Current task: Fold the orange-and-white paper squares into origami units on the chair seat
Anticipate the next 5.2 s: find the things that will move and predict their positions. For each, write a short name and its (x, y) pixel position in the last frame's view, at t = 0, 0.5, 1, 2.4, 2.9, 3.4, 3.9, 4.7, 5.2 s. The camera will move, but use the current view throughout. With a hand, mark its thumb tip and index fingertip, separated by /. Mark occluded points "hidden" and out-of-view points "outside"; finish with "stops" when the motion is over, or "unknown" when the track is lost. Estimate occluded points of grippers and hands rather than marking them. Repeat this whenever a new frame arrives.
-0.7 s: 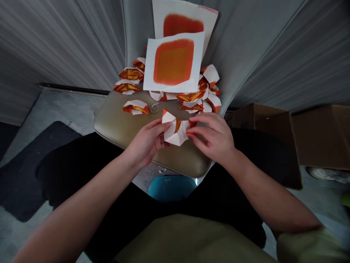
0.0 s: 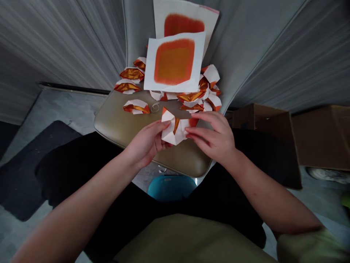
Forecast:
orange-and-white paper square: (176, 128) (177, 130) (177, 134) (200, 126) (182, 146) (179, 140) (183, 139) (179, 138) (180, 136)
left hand: (171, 121)/(174, 124) (172, 122)/(175, 124) (181, 129)/(183, 129) (177, 120)/(175, 111) (184, 134)/(184, 132) (181, 125)/(178, 126) (184, 129)/(181, 123) (178, 126)/(177, 126) (175, 127)/(176, 124)
right hand: (188, 134)/(185, 131) (190, 133)/(186, 131) (189, 141)/(183, 128) (204, 115)/(202, 113) (187, 134)/(183, 135) (188, 132)/(186, 126) (189, 130)/(185, 126) (191, 130)/(183, 123) (186, 132)/(184, 128)

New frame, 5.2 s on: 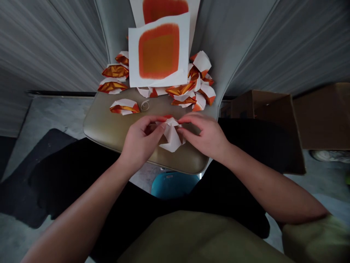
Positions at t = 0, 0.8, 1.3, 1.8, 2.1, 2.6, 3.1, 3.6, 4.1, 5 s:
orange-and-white paper square: (172, 134) (173, 121) (172, 125) (172, 128) (174, 134) (175, 139) (178, 130) (178, 142) (174, 138) (175, 127)
left hand: (166, 125)/(166, 121) (160, 128)/(168, 116) (177, 131)/(172, 118) (169, 131)/(174, 119) (170, 131)/(174, 122) (170, 133)/(173, 131) (145, 115)/(155, 106) (169, 136)/(177, 127) (164, 130)/(170, 124) (163, 118)/(161, 106)
right hand: (178, 129)/(176, 125) (188, 123)/(179, 122) (183, 125)/(178, 125) (182, 128)/(178, 127) (181, 129)/(177, 128) (182, 130)/(179, 129) (189, 119)/(189, 120) (181, 129)/(182, 129) (176, 147)/(169, 122) (189, 107)/(179, 110)

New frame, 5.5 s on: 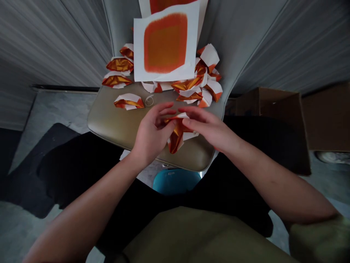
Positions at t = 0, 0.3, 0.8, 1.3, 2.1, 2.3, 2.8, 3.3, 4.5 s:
orange-and-white paper square: (179, 131) (181, 128) (184, 118) (188, 115) (184, 116) (185, 117) (185, 117) (189, 113) (184, 107)
left hand: (176, 121)/(173, 105) (172, 113)/(165, 98) (181, 120)/(179, 114) (180, 122)/(181, 111) (174, 118)/(175, 116) (175, 117)/(174, 115) (173, 117)/(171, 115) (180, 124)/(180, 110) (175, 123)/(173, 112)
right hand: (181, 119)/(178, 113) (180, 118)/(180, 115) (188, 108)/(188, 104) (190, 106)/(188, 100) (181, 115)/(183, 105) (182, 115)/(185, 104) (182, 115)/(186, 103) (186, 109)/(186, 100) (198, 101)/(187, 93)

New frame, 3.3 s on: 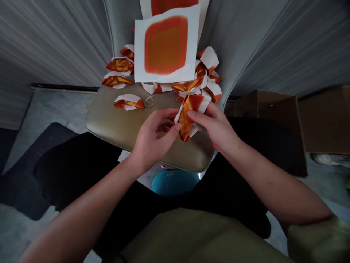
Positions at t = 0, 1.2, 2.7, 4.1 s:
orange-and-white paper square: (189, 114) (184, 108) (180, 116) (170, 141)
left hand: (180, 125)/(180, 112) (175, 124)/(173, 113) (177, 128)/(174, 124) (166, 135)/(166, 130)
right hand: (186, 110)/(186, 102) (198, 102)/(187, 94) (191, 117)/(185, 112) (176, 133)/(176, 130)

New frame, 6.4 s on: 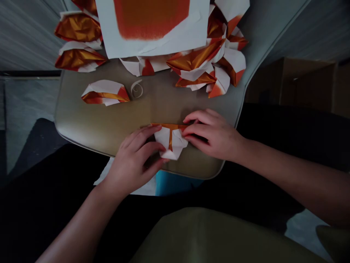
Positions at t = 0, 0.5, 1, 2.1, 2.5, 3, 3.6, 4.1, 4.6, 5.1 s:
orange-and-white paper square: (171, 140) (172, 135) (173, 136) (175, 126) (169, 115) (160, 92) (158, 91) (161, 100) (193, 104) (183, 105)
left hand: (163, 156)/(162, 151) (166, 136)/(163, 133) (165, 139)/(167, 128) (156, 141)/(155, 139) (152, 129)/(149, 124) (145, 96)/(132, 94) (124, 88)/(120, 86) (116, 81)/(116, 77) (186, 132)/(173, 135) (151, 103)/(147, 115)
right hand: (186, 136)/(183, 136) (182, 133)/(181, 134) (182, 139)/(182, 134) (183, 143)/(178, 110) (184, 122)/(181, 89) (180, 89)/(183, 47) (196, 65)/(191, 72) (207, 48)/(197, 68) (234, 22)/(214, 53) (231, 28)/(219, 57)

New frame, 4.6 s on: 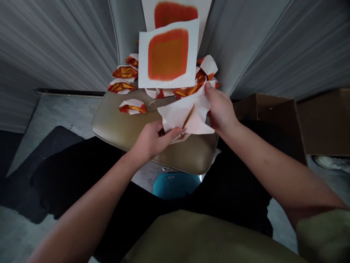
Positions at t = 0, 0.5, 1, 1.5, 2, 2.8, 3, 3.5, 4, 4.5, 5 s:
orange-and-white paper square: (187, 114) (181, 114) (188, 121) (180, 127) (190, 122) (188, 139) (185, 140) (186, 142) (183, 142) (183, 150) (183, 153)
left hand: (182, 128)/(174, 133) (165, 111)/(160, 119) (174, 130)/(166, 112) (185, 157)/(190, 143) (180, 148)/(179, 136) (170, 160)/(168, 152) (166, 159)/(165, 151) (170, 166)/(166, 150) (165, 168)/(164, 150) (163, 166)/(165, 155) (161, 163)/(164, 156)
right hand: (205, 79)/(198, 90) (205, 80)/(201, 92) (205, 86)/(201, 94) (196, 104)/(197, 111) (211, 93)/(210, 103) (213, 125)/(210, 128) (212, 128)/(210, 121) (205, 153)/(196, 146) (206, 159)/(202, 139) (207, 167)/(203, 151) (206, 169)/(203, 158)

